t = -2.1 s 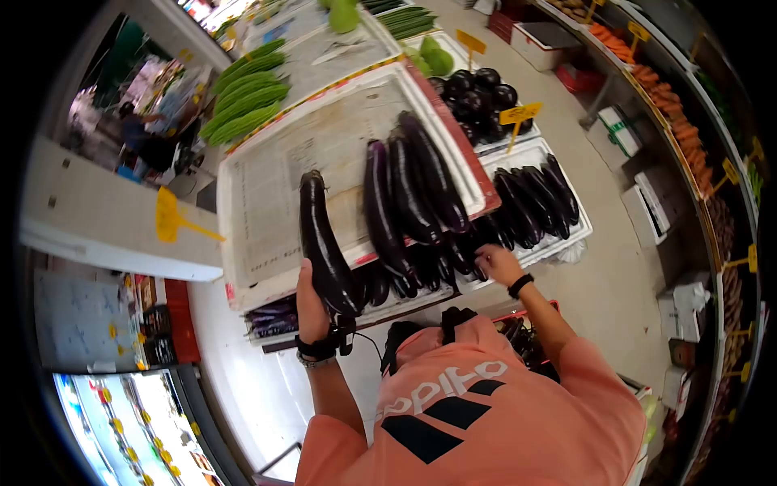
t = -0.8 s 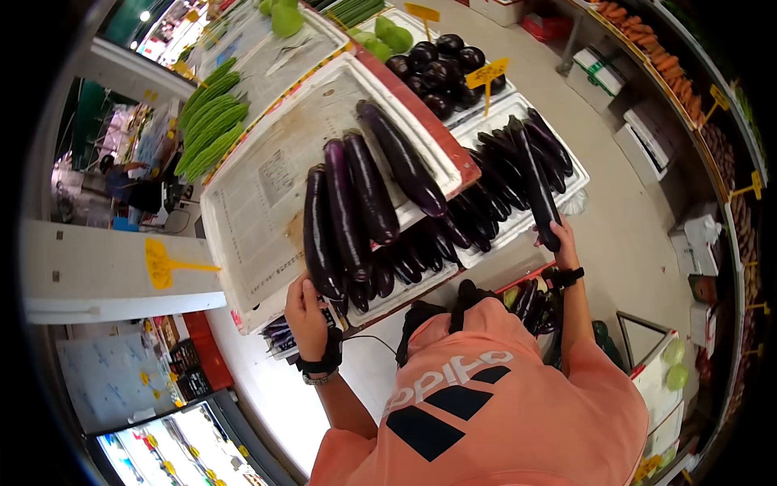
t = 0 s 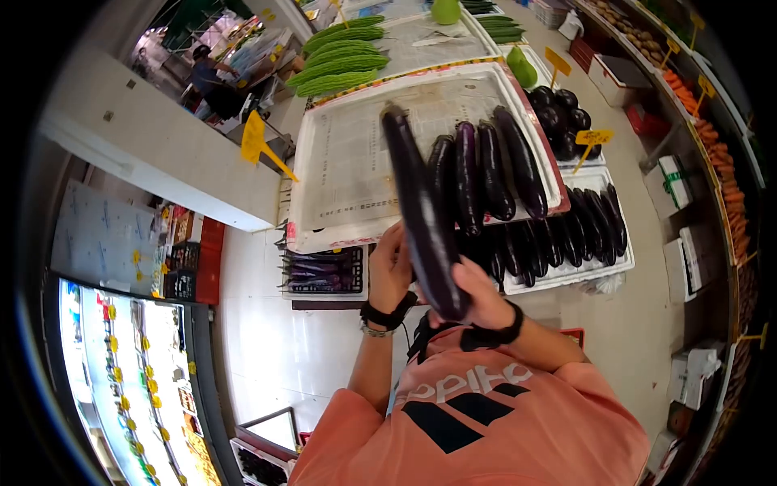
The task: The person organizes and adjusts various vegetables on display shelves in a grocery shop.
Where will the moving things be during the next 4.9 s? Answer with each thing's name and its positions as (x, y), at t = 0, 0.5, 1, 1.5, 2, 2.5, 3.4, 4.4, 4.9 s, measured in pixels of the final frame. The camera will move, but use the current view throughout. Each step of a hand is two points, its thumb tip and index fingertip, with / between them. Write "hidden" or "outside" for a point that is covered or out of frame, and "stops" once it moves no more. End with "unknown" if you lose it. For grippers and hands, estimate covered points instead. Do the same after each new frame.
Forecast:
long dark eggplant: (421, 213) (402, 205) (400, 196) stops
slender dark eggplant: hidden hidden hidden hidden hidden hidden (616, 211) (344, 192) (375, 185)
left hand: (401, 237)/(410, 226) (394, 249)/(389, 228) (396, 242)/(387, 221) (391, 236)/(384, 219) (403, 260)/(384, 223) (408, 257)/(391, 216) (451, 267)/(457, 235) (333, 222)/(350, 230) (361, 207)/(370, 210)
right hand: (462, 262)/(423, 261) (403, 238)/(391, 238) (533, 263)/(534, 256) (594, 241)/(606, 232) (600, 239)/(605, 222) (582, 228)/(597, 220) (628, 305)/(603, 268) (584, 250)/(578, 243) (604, 256)/(622, 246)

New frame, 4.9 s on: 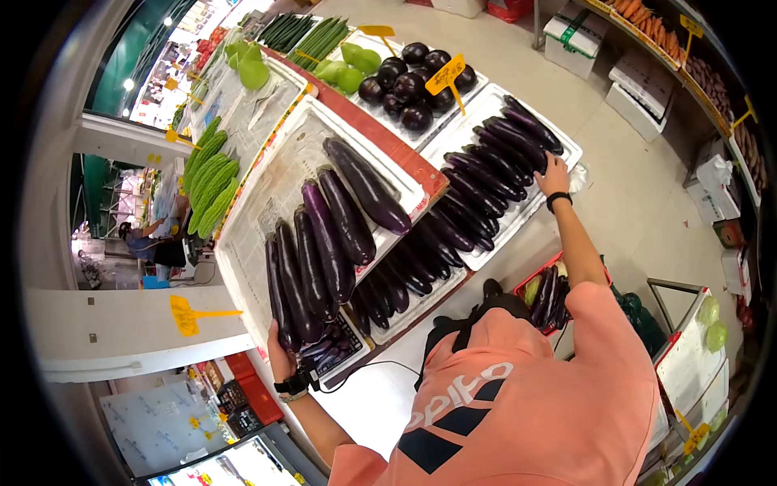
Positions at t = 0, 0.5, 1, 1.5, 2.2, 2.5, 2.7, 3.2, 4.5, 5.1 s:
long purple eggplant: (518, 143) (518, 143) (506, 141) (470, 224) (233, 376) (251, 356) (245, 354) (266, 338) (274, 315) hidden
left hand: (274, 320)/(287, 312) (281, 319)/(287, 319) (281, 322)/(280, 312) (274, 339)/(275, 327) (268, 370)/(267, 354) (268, 386)/(260, 367) (295, 382)/(260, 359) (303, 370)/(273, 353) (432, 271)/(435, 261) (592, 64)/(594, 66)
right hand: (538, 173)/(549, 151) (528, 162)/(538, 135) (523, 156)/(523, 159) (514, 253)/(494, 246) (258, 360)/(256, 376) (272, 341)/(266, 358) (280, 356)/(272, 360) (442, 323)/(441, 314) (574, 241)/(572, 236) (601, 124)/(598, 126)

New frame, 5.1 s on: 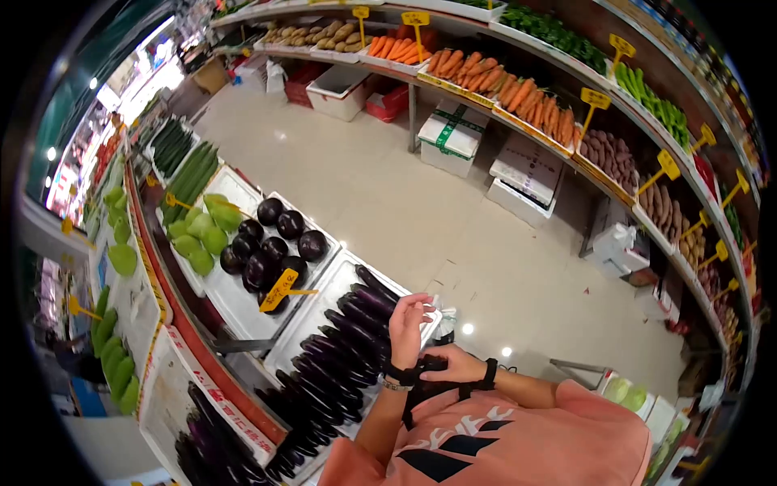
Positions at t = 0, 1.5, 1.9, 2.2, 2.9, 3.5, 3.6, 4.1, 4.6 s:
orange carrot: hidden hidden hidden (416, 61) (416, 61) (419, 58) (419, 59) (387, 42) outside
left hand: (419, 303)/(426, 297) (584, 187)/(583, 181) (475, 131)/(466, 127) (395, 120)/(391, 121) (318, 83)/(319, 88) (338, 49)/(340, 51) (345, 48)/(346, 49) (373, 55)/(369, 56) (376, 52)/(371, 50)
right hand: (423, 377)/(424, 368) (558, 149)/(552, 149) (460, 90)/(455, 92) (413, 74)/(409, 79) (390, 52)/(397, 53) (404, 57)/(417, 58) (404, 57)/(417, 59) (380, 38)/(383, 43) outside

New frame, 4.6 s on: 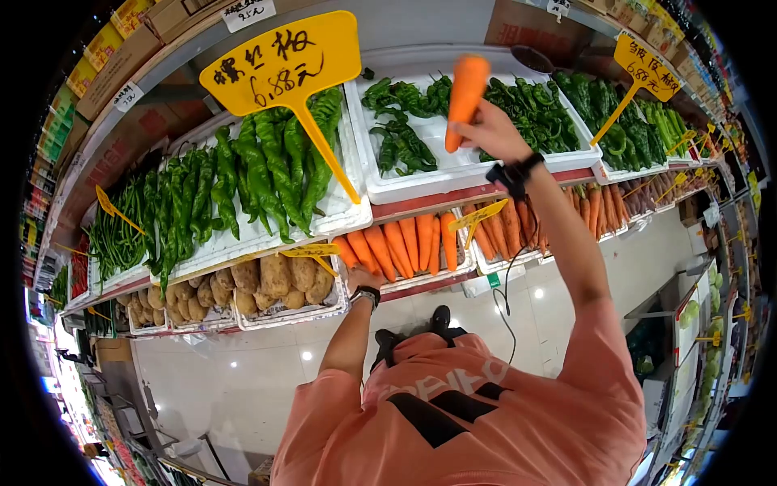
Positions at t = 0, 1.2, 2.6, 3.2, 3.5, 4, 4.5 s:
orange carrot: (465, 97) (425, 131) stops
orange carrot: (362, 249) (395, 293) (443, 121) stops
left hand: (378, 270)/(354, 264) (402, 329)/(395, 307) (380, 294)/(373, 291) (433, 259)/(423, 248) (434, 255)/(420, 242) (434, 251)/(422, 242) (436, 259)/(425, 260)
right hand: (452, 125)/(456, 113) (427, 301)/(431, 279) (451, 130)/(462, 119) (575, 320)/(572, 316) (551, 330)/(550, 328) (532, 300)/(530, 300) (523, 293)/(520, 292)

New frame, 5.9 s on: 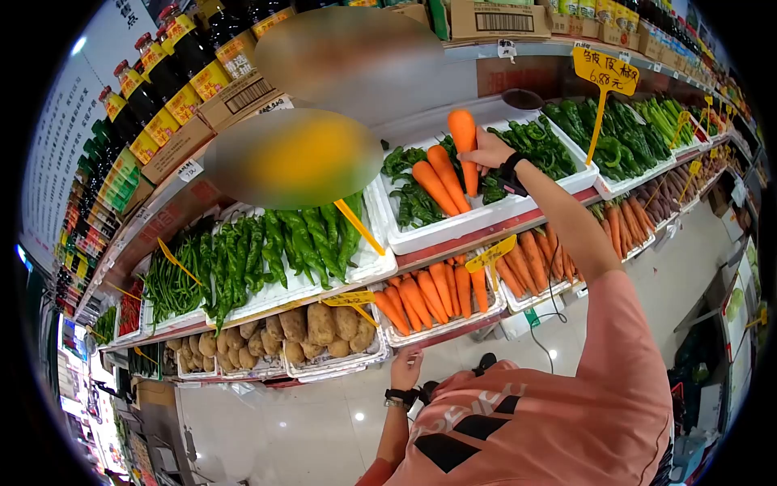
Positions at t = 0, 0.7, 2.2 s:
thick orange carrot: (465, 146) (467, 167) (468, 161)
left hand: (421, 354)/(417, 349) (415, 363)/(412, 360) (387, 409)/(384, 408)
right hand: (460, 158)/(467, 141) (463, 172)/(476, 164) (434, 289)/(442, 267)

